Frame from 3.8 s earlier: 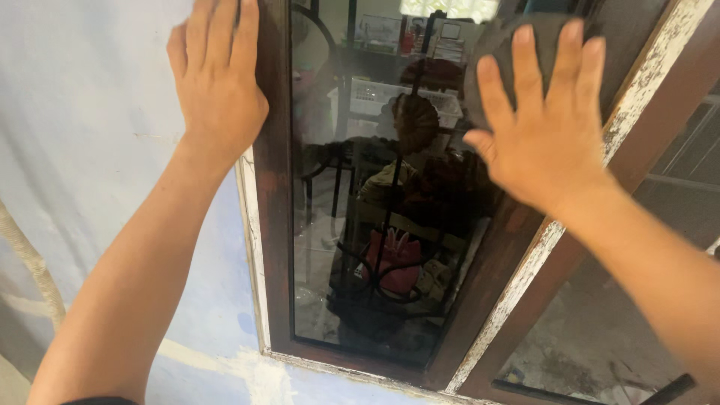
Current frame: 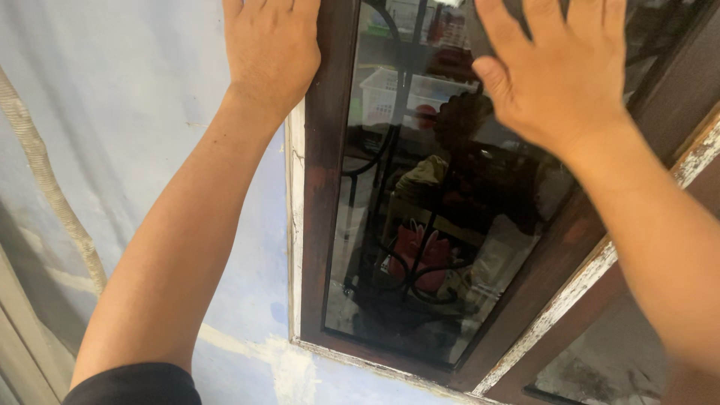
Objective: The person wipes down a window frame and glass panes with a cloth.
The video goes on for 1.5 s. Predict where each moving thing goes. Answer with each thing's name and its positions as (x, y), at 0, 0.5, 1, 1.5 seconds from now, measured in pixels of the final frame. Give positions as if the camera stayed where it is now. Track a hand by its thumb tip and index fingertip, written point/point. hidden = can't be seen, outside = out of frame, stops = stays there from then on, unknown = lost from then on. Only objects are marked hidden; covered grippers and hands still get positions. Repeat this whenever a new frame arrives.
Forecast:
dark grey cloth: (520, 20) (453, 123) (472, 142) hidden
left hand: (289, 24)/outside (295, 34)/outside (347, 37)/outside (379, 80)/(393, 61)
right hand: (467, 93)/(467, 40) (461, 171)/(435, 132) (472, 188)/(448, 143) unknown

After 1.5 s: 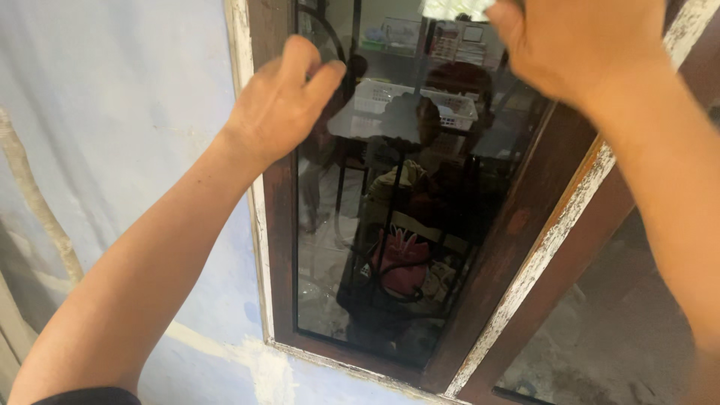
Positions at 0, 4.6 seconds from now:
left hand: (325, 85)/(335, 66) (246, 3)/outside

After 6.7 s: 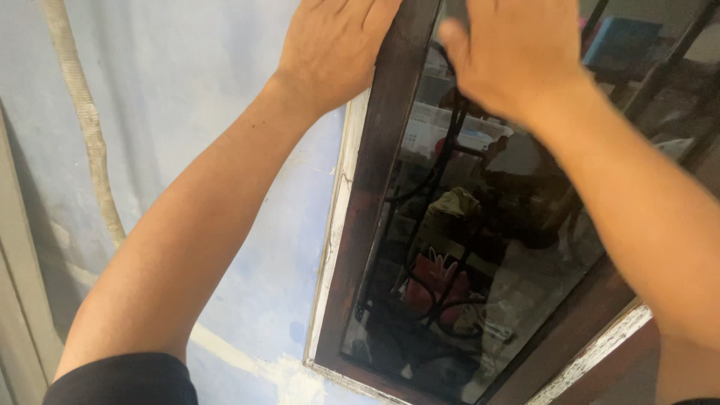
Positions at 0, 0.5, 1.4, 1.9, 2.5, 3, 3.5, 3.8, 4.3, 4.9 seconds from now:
dark grey cloth: hidden (413, 227) (378, 335) (398, 339) (416, 339) (418, 311) (551, 185) (495, 304) (563, 214) hidden
left hand: (357, 31)/outside (348, 101)/(372, 80) (341, 223)/(353, 207) (339, 237)/(356, 219) (332, 234)/(351, 218) (330, 210)/(348, 188) (325, 200)/(337, 186) (323, 201)/(335, 186) (325, 186)/(346, 159) (342, 113)/(369, 79)
right hand: (443, 46)/(467, 2) (388, 259)/(390, 216) (386, 363)/(373, 343) (408, 370)/(394, 354) (425, 361)/(400, 340) (424, 342)/(405, 313) (502, 213)/(516, 169) (451, 324)/(480, 291) (499, 243)/(544, 194) (549, 119)/(611, 53)

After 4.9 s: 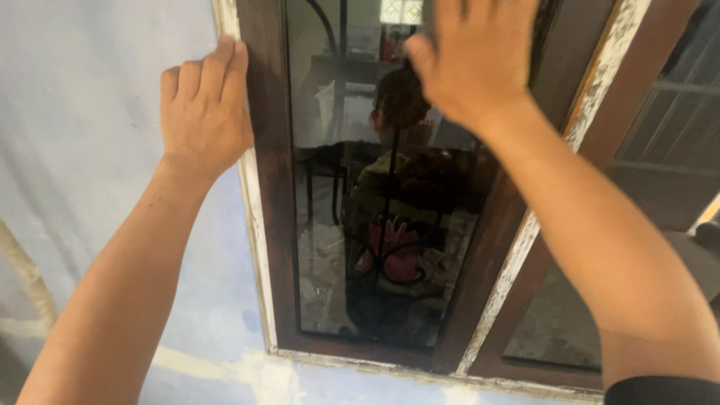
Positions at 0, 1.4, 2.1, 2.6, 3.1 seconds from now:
dark grey cloth: hidden hidden (334, 263) (335, 321) outside
left hand: (222, 90)/(233, 50) (210, 68)/(219, 14) (233, 251)/(239, 214) (237, 342)/(246, 300) outside
right hand: (407, 52)/outside (301, 17)/outside (339, 284)/(313, 266) (339, 341)/(323, 324) outside

